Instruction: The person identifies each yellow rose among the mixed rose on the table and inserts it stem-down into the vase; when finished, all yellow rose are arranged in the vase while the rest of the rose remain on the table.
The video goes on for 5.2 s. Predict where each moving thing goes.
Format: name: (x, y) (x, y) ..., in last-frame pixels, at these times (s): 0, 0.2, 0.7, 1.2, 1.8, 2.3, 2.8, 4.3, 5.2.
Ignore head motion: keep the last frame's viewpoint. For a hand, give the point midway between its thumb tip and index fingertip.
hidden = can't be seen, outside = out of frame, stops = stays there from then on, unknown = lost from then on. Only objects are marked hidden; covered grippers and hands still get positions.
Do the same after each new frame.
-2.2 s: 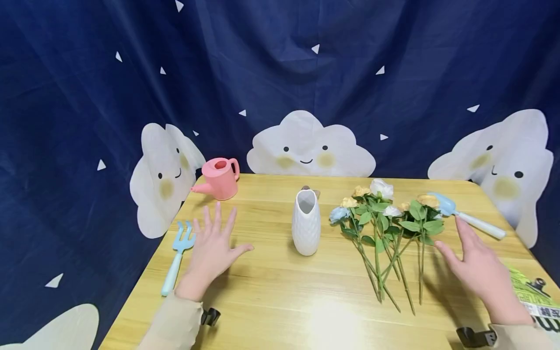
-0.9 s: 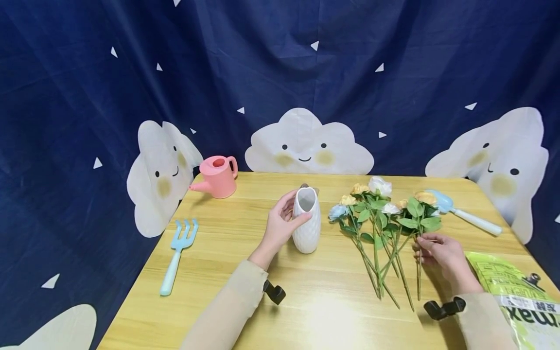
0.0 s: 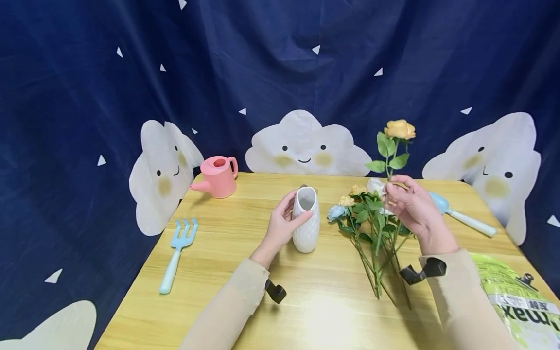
yellow rose: (388, 170) (375, 148) (345, 118) (316, 153) (305, 168) (299, 184) (302, 193) stops
right hand: (391, 184) (374, 162) (339, 130) (313, 168) (306, 184) (302, 194) (315, 197) (397, 244) (395, 234)

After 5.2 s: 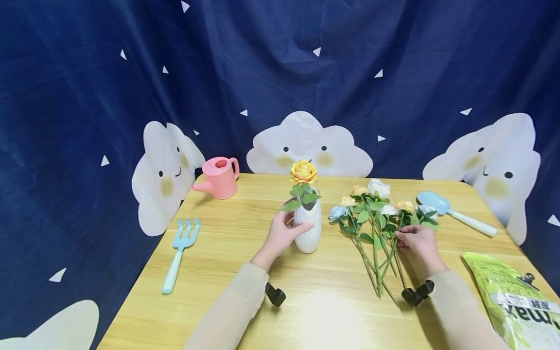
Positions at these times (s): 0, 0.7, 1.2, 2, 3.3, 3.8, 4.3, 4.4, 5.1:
yellow rose: (399, 232) (401, 230) (409, 217) (393, 176) (329, 152) (324, 163) (321, 165) (318, 167) (316, 176)
right hand: (397, 233) (401, 231) (411, 215) (395, 168) (329, 152) (321, 169) (316, 176) (315, 178) (315, 187)

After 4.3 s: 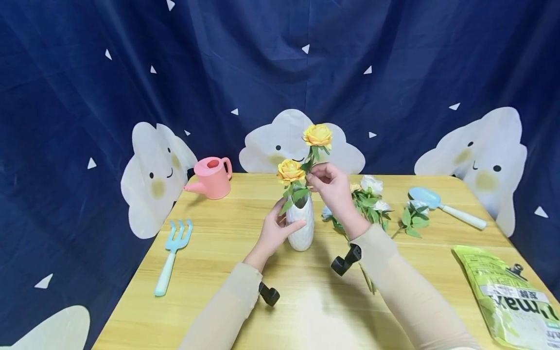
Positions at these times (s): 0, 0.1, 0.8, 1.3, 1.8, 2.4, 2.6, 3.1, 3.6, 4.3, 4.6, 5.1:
yellow rose: (312, 163) (309, 165) (307, 174) stops
yellow rose: (350, 227) (350, 227) (350, 227) (350, 227) (350, 227) (350, 227) (350, 227) (352, 226) (357, 214) (366, 171) (363, 151) (344, 153)
right hand: (307, 174) (306, 176) (306, 185) (339, 199) (356, 215) (351, 227) (350, 229) (351, 227) (356, 213) (364, 173) (363, 152) (338, 158)

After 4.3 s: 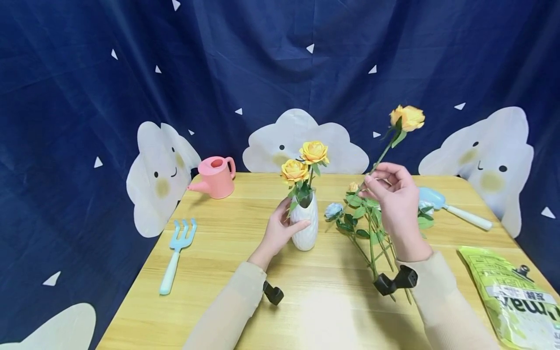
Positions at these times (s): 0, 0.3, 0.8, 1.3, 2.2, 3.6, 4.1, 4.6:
yellow rose: (372, 170) (370, 151) (349, 152) (331, 163) (322, 171) stops
right hand: (369, 173) (369, 152) (344, 158) (323, 178) (317, 187) (375, 213) (370, 215) (370, 217)

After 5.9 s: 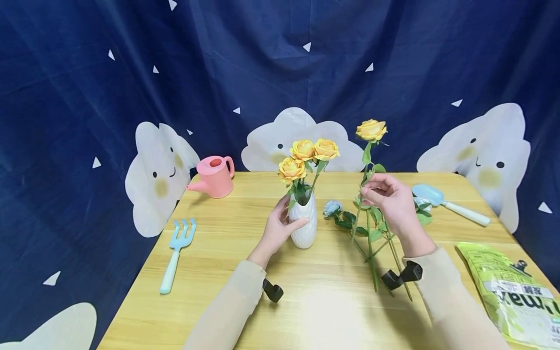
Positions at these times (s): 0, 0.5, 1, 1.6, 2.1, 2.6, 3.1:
yellow rose: (362, 187) (362, 153) (336, 161) (320, 173) (318, 175) stops
right hand: (363, 185) (362, 155) (335, 167) (316, 187) (313, 190) (310, 190) (315, 194)

